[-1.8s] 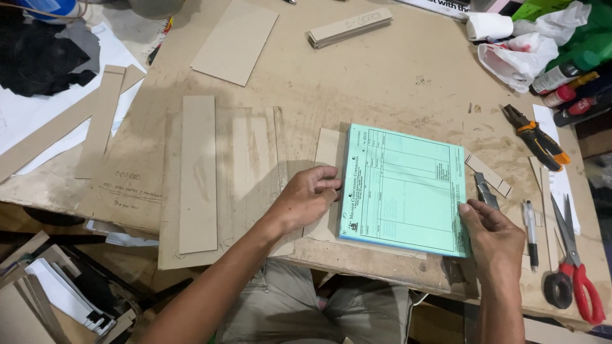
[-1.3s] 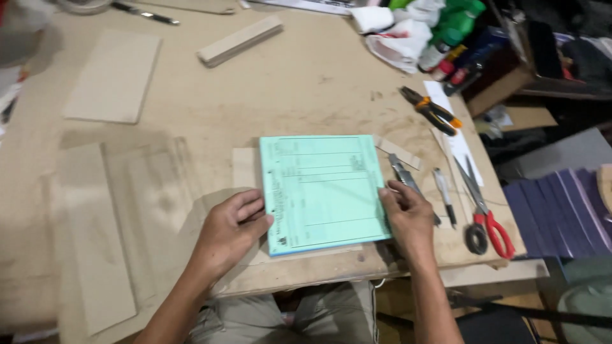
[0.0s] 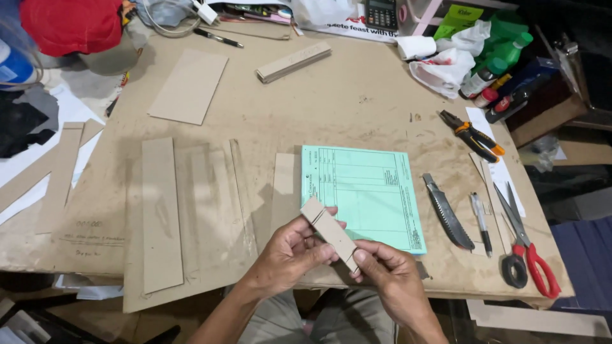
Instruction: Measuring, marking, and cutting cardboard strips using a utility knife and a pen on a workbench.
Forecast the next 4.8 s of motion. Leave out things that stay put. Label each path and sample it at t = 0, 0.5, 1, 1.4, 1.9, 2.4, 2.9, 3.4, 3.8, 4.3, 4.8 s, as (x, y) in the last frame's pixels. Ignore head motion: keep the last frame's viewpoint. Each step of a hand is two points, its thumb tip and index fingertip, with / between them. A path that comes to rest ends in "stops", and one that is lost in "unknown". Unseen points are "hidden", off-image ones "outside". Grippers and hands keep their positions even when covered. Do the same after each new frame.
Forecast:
small cardboard strip with pen marks: (331, 232) (277, 179) (301, 178) (295, 180) (298, 181) (297, 182) (293, 183) (297, 176) stops
clear pen with black grip: (481, 223) (481, 223) (481, 223) (481, 223) (481, 223) (481, 223) (487, 224) (462, 222) (372, 217) (333, 191) (332, 189)
left hand: (331, 250)/(335, 213) (281, 189)/(280, 164) (310, 194)/(307, 172) (302, 201)/(304, 191) (303, 199)/(303, 180) (302, 202)/(305, 184) (301, 203)/(299, 183) (306, 201)/(309, 181) (305, 203)/(305, 185) stops

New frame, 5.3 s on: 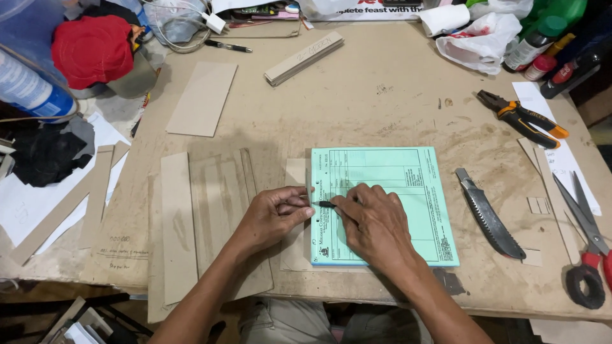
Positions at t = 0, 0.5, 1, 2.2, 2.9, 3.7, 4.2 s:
small cardboard strip with pen marks: (309, 184) (309, 185) (309, 186) (359, 255) (369, 254) stops
clear pen with black grip: (341, 206) (343, 204) (342, 211) (500, 238) (500, 209) (425, 330) (376, 311)
left hand: (311, 212)/(310, 190) (312, 212)/(313, 191) (311, 213)/(312, 191) (340, 265)/(351, 258) (328, 255)/(331, 257) (325, 248)/(333, 254) (328, 253)/(335, 252)
right hand: (343, 209)/(335, 209) (343, 207)/(334, 207) (345, 214)/(337, 215) (398, 268)/(363, 242) (501, 211)/(499, 192) (399, 287)/(393, 272) (356, 273)/(359, 267)

